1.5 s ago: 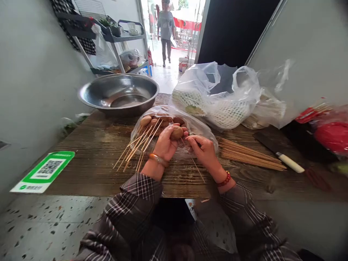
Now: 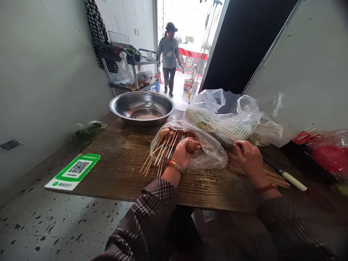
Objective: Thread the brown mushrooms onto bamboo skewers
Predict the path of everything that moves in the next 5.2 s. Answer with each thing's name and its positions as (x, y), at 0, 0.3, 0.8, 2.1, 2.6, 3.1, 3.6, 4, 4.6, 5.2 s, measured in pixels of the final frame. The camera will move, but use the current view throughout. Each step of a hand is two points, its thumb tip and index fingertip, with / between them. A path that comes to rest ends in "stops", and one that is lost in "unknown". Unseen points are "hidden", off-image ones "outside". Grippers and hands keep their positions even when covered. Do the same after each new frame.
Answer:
round brown mushroom: (191, 146) (191, 145) (190, 145) (193, 145) (194, 144) (195, 145) (198, 145) (200, 146) (190, 141) (192, 143)
bamboo skewer: (203, 169) (206, 172) (206, 168) (212, 175) (213, 174) (213, 172) (215, 175) (216, 178) (198, 161) hidden
bamboo skewer: (254, 161) (240, 162) (218, 165) (215, 197) (217, 197) (212, 193) (208, 193) (210, 192) (195, 161) hidden
left hand: (189, 139)/(192, 139) (189, 138)/(192, 138) (185, 138)/(191, 136) (189, 138)/(195, 137) (190, 138)/(195, 137) (193, 137)/(196, 138) (198, 137)/(199, 139) (202, 141)/(201, 140) (197, 139)/(195, 137) (196, 136)/(195, 138)
right hand: (235, 146)/(234, 146) (224, 148)/(222, 149) (209, 159)/(205, 158) (198, 163)/(193, 162) (198, 162)/(194, 163) (196, 157)/(193, 159) (196, 153)/(194, 156) (198, 158)/(193, 156) (200, 166)/(196, 160) (197, 164)/(192, 163)

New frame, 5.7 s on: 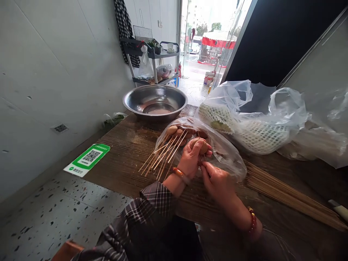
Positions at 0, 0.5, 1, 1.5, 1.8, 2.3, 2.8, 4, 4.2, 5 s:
round brown mushroom: (200, 146) (206, 148) (207, 147) (201, 148) (204, 148) (204, 147) (202, 152) stops
right hand: (203, 167)/(199, 166) (204, 163)/(200, 165) (202, 160)/(201, 163) (201, 162)/(202, 166) (202, 163)/(200, 164) (205, 155)/(207, 156) (201, 164)/(201, 171) (203, 160)/(202, 169) (204, 160)/(200, 168) (204, 159)/(198, 166)

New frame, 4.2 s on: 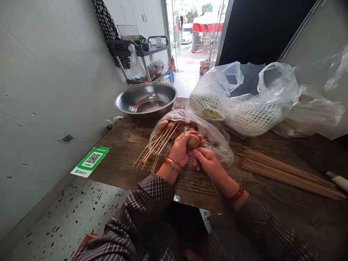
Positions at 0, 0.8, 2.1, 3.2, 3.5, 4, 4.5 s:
round brown mushroom: (193, 142) (194, 142) (206, 133) (195, 144) (196, 144) (193, 145) (190, 146)
small brown mushroom: hidden hidden (188, 128) (184, 128) (187, 129) (184, 131) (182, 133)
bamboo skewer: (212, 181) (211, 178) (220, 167) (218, 178) (218, 177) (216, 179) (213, 180)
left hand: (192, 131)/(196, 134) (194, 131)/(196, 134) (186, 131)/(186, 128) (183, 126)/(184, 123) (187, 128)/(187, 125) (180, 123)/(186, 125) (181, 123)/(185, 126)
right hand: (192, 149)/(191, 158) (192, 148)/(190, 156) (204, 142)/(201, 147) (196, 152)/(194, 159) (196, 151)/(195, 158) (195, 152)/(193, 160) (192, 156)/(194, 162)

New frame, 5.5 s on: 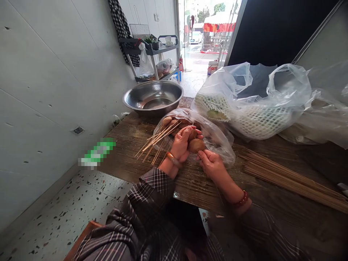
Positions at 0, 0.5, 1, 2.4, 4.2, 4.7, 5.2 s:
round brown mushroom: (196, 146) (195, 144) (195, 141) (191, 139) (191, 122) stops
small brown mushroom: (191, 135) (192, 135) (190, 129) (187, 129) (194, 116) stops
left hand: (194, 127)/(195, 129) (188, 124)/(194, 127) (190, 126)/(194, 125) (176, 124)/(188, 126) (193, 129)/(196, 129) (202, 138)/(206, 138) (200, 135)/(200, 127)
right hand: (197, 150)/(198, 161) (195, 149)/(195, 157) (195, 151)/(194, 155) (192, 152)/(193, 159) unknown

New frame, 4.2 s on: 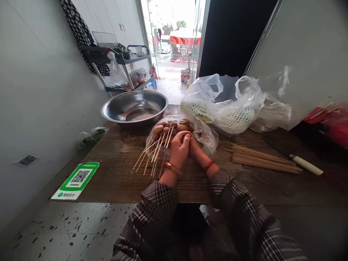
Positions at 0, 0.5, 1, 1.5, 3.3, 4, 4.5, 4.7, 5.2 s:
clear plastic bag of mushrooms: (183, 133) (182, 138) (180, 139) (180, 142) (177, 145) (183, 144) (180, 137) (179, 133) (184, 134)
bunch of mushroom skewers: (156, 146) (156, 146) (156, 146) (155, 152) (153, 160) (156, 158) (155, 154) (153, 153) (158, 153)
left hand: (187, 135)/(190, 134) (195, 142)/(198, 141) (192, 139)/(191, 132) (195, 137)/(189, 124) (192, 137)/(192, 125) (200, 138)/(198, 130) (177, 129)/(189, 129) (165, 130)/(185, 129) (180, 126)/(187, 128)

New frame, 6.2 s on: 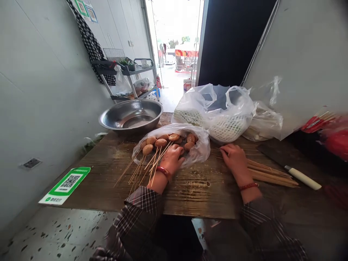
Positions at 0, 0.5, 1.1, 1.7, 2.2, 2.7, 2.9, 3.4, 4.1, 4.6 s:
large brown mushroom: (181, 151) (180, 145) (176, 142) (176, 142) (177, 142) (181, 145) (181, 144) (177, 147) (173, 145) (177, 148)
bamboo skewer: hidden (230, 150) (199, 156) (188, 154) (188, 154) (188, 153) (189, 153) (186, 155) (183, 155) (187, 157)
left hand: (182, 157)/(185, 154) (178, 142)/(180, 139) (177, 140)/(176, 136) (175, 139)/(179, 136) (177, 140)/(178, 135) (182, 142)/(183, 138) (182, 142)/(183, 137) (179, 139)/(181, 139) (174, 138)/(177, 138) (177, 141)/(181, 141)
right hand: (222, 149)/(220, 150) (220, 143)/(213, 137) (188, 151)/(186, 150) (187, 155)/(181, 150) (187, 155)/(181, 150) (187, 154)/(184, 155) (188, 153)/(185, 155) (185, 155)/(183, 158) (184, 159)/(178, 160) (184, 157)/(180, 159)

